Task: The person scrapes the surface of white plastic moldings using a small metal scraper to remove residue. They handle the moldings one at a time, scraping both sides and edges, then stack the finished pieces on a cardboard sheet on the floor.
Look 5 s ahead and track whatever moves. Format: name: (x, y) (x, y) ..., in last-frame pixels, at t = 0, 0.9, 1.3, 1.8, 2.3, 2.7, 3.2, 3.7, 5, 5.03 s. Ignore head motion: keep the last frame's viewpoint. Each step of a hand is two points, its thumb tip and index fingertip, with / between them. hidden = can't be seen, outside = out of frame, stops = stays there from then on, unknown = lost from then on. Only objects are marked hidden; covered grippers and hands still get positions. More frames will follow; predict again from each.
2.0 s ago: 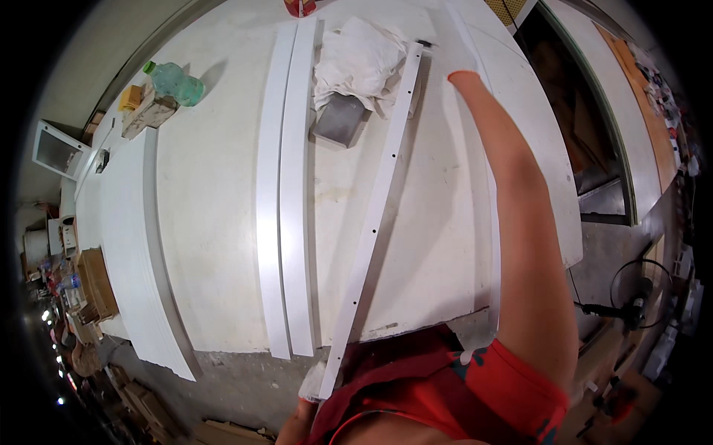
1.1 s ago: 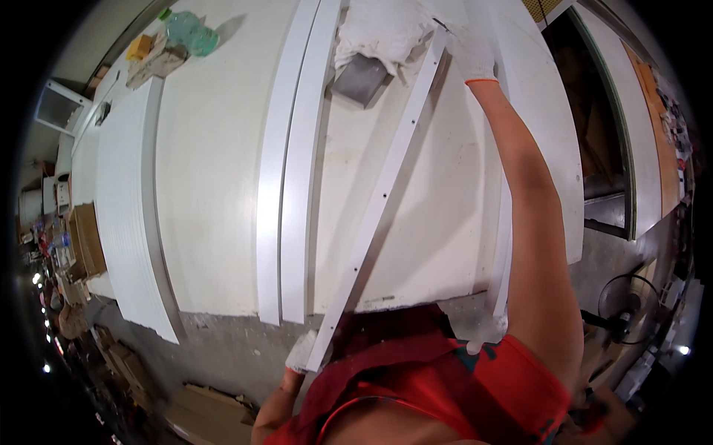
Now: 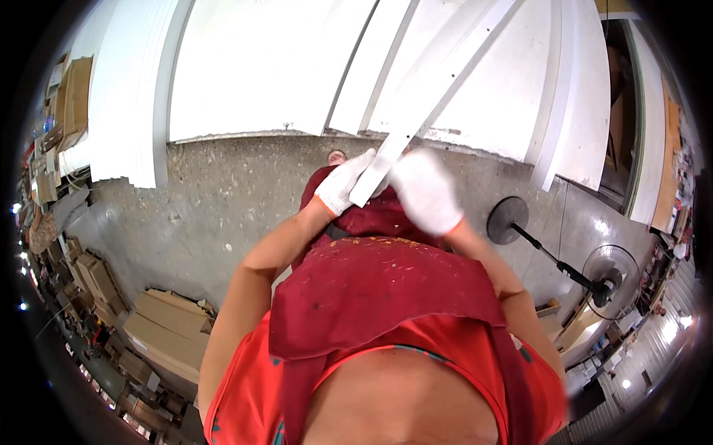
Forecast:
long white molding strip: (448, 73) (443, 75) (440, 75) (432, 51) (436, 49) (432, 54) (433, 64) (441, 39) outside outside
small metal scraper blade: hidden hidden (466, 146) (493, 41) outside outside (521, 18) (492, 125) (564, 169) (558, 164)
left hand: (365, 153)/(377, 158) (374, 144)/(396, 151) (382, 164)/(392, 165) (346, 147)/(373, 160) (332, 166)/(364, 183) (342, 173)/(359, 188) (338, 147)/(380, 163) (358, 197)/(359, 127) (484, 152)/(486, 129) (497, 158)/(499, 136)
right hand: (397, 175)/(387, 160) (386, 204)/(376, 191) (469, 166)/(470, 150) (395, 143)/(387, 130) outside outside (419, 131)/(414, 125) (494, 144)/(494, 135) (559, 177)/(557, 168) (556, 176)/(553, 166)

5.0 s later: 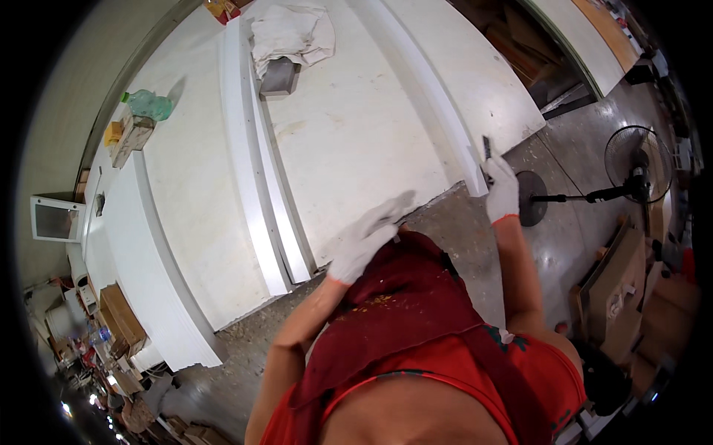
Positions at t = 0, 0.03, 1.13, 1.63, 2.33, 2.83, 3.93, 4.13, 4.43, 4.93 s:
long white molding strip: (432, 89) (432, 89) (348, 123) (351, 101) (352, 148) (360, 176) (361, 146) (375, 130) (382, 121) (384, 107)
small metal scraper blade: (487, 148) (479, 149) (328, 207) outside (352, 52) (348, 134) (397, 204) (395, 135) (390, 59) outside
left hand: (387, 230)/(385, 202) (401, 223)/(400, 196) (328, 270)/(356, 276) (323, 282)/(341, 279) (331, 287)/(352, 277) (342, 269)/(362, 247) (359, 275)/(365, 249) (387, 281)/(359, 259) (395, 283)/(367, 270) (393, 292)/(368, 285)
right hand: (489, 160)/(482, 153) (485, 162)/(477, 155) (353, 206)/(345, 200) outside (361, 82)/(354, 74) (367, 159)/(359, 148) (415, 211)/(406, 203) (395, 245)/(380, 237) (392, 228)/(376, 224) outside

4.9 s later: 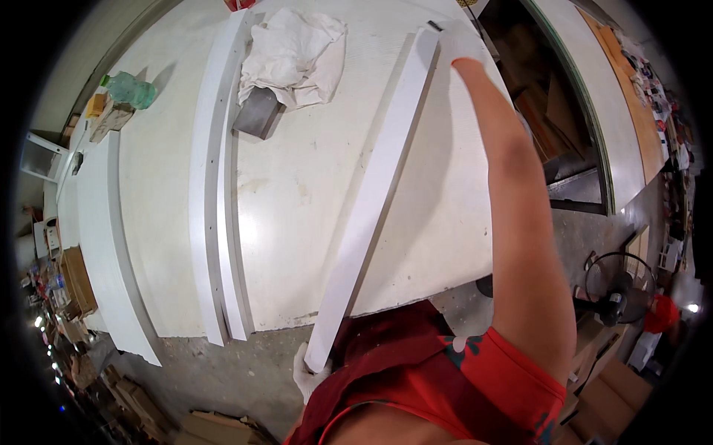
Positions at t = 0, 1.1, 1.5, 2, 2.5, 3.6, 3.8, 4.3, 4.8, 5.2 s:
long white molding strip: (379, 178) (364, 227) (349, 257) (350, 269) (346, 274) (350, 265) (346, 273) stops
small metal scraper blade: (435, 27) (324, 277) (347, 265) hidden hidden hidden (339, 291) (333, 331) (334, 330) (331, 336)
left hand: (329, 358)/(307, 343) (319, 358)/(326, 337) (321, 355)/(329, 335) (326, 352)/(333, 334) (325, 350)/(332, 334) (325, 343)/(331, 328) stops
right hand: (443, 31)/(444, 29) (353, 287)/(331, 276) (362, 286)/(346, 273) (339, 342)/(324, 335) (334, 360)/(319, 357) (333, 360)/(318, 355) (353, 310)/(338, 296) (351, 332)/(334, 322) (352, 334)/(337, 323) (349, 339)/(333, 329)

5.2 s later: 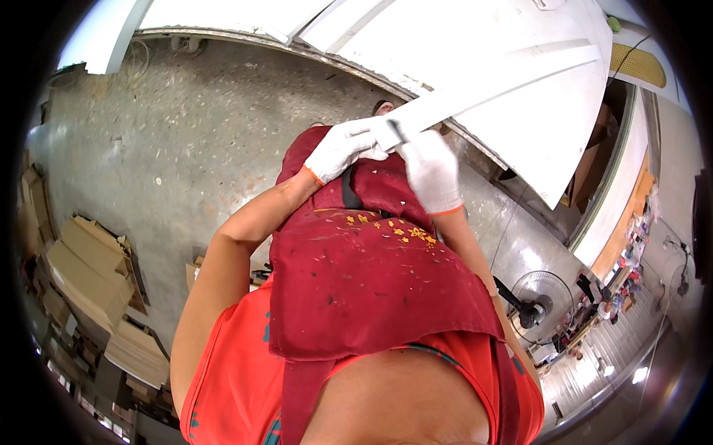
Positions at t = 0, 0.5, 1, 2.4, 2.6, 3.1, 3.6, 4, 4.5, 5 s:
small metal scraper blade: (397, 130) (413, 119) (425, 128) (421, 120) (430, 116) (428, 115) (425, 115) (391, 131) (505, 64) (499, 66)
right hand: (417, 144)/(409, 123) (430, 131)/(423, 104) (439, 147)/(430, 124) (427, 138)/(424, 113) (430, 136)/(428, 111) (430, 135)/(430, 111) (424, 131)/(427, 114) (406, 150)/(398, 127) (507, 86)/(506, 59) (503, 88)/(497, 62)

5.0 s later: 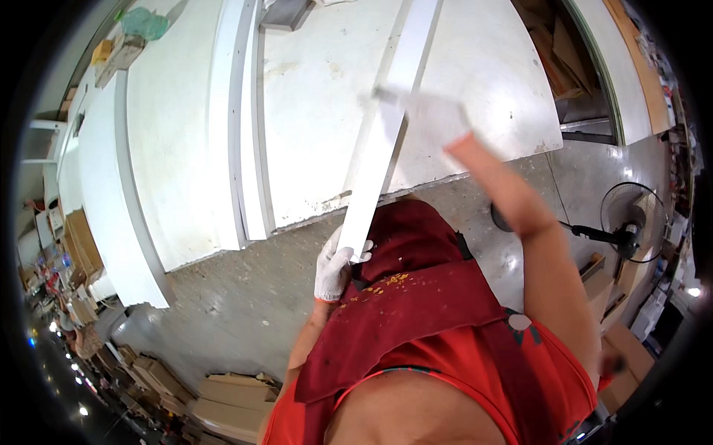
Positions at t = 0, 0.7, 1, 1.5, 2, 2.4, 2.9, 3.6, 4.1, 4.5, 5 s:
long white molding strip: (388, 117) (389, 117) (387, 119) (378, 105) (379, 88) (383, 81) (381, 114) (374, 135) (375, 146) (382, 114) (372, 106)
small metal scraper blade: (385, 96) (410, 68) (372, 172) (350, 216) (387, 43) outside (421, 6) (369, 173) (375, 217) (388, 194) (371, 63)
left hand: (348, 248)/(352, 224) (347, 247)/(351, 222) (347, 247)/(351, 223) (337, 230)/(354, 235) (336, 244)/(355, 242) (348, 264)/(350, 256) (344, 250)/(353, 268) (340, 225)/(355, 241) (331, 228)/(361, 219) (355, 256)/(377, 242) (322, 254)/(357, 255)
right hand: (407, 109)/(381, 93) (416, 108)/(400, 85) (398, 172)/(375, 157) (376, 224)/(349, 215) (411, 52)/(387, 40) outside outside (388, 191)/(369, 177) (396, 227)/(380, 216) (406, 209)/(393, 201) (394, 73)/(375, 60)

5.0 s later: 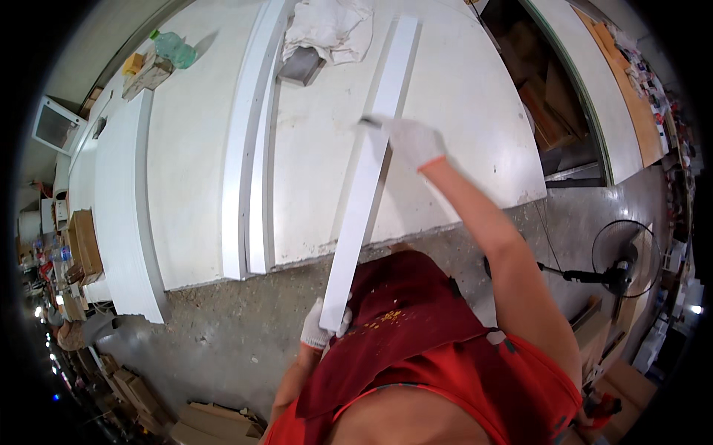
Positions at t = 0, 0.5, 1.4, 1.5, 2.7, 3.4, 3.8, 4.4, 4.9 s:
long white molding strip: (370, 161) (379, 153) (378, 144) (379, 143) (359, 213) (352, 205) (355, 196) (356, 187) (362, 162)
small metal scraper blade: (370, 122) (433, 15) (413, 12) (422, 12) (361, 207) (413, 206) (328, 287) (349, 231) (341, 233)
left hand: (316, 295)/(348, 298) (321, 304)/(335, 297) (349, 303)/(350, 302) (348, 302)/(350, 301) (325, 286)/(352, 273) (334, 293)/(353, 278) (321, 285)/(349, 279) (318, 290)/(348, 284) (346, 297)/(347, 284)
right hand: (389, 132)/(373, 119) (435, 23)/(437, 20) (419, 28)/(415, 18) (426, 19)/(424, 11) (376, 240)/(368, 229) (418, 223)/(414, 211) (350, 291)/(336, 283) (369, 237)/(349, 228) (363, 233)/(345, 223)

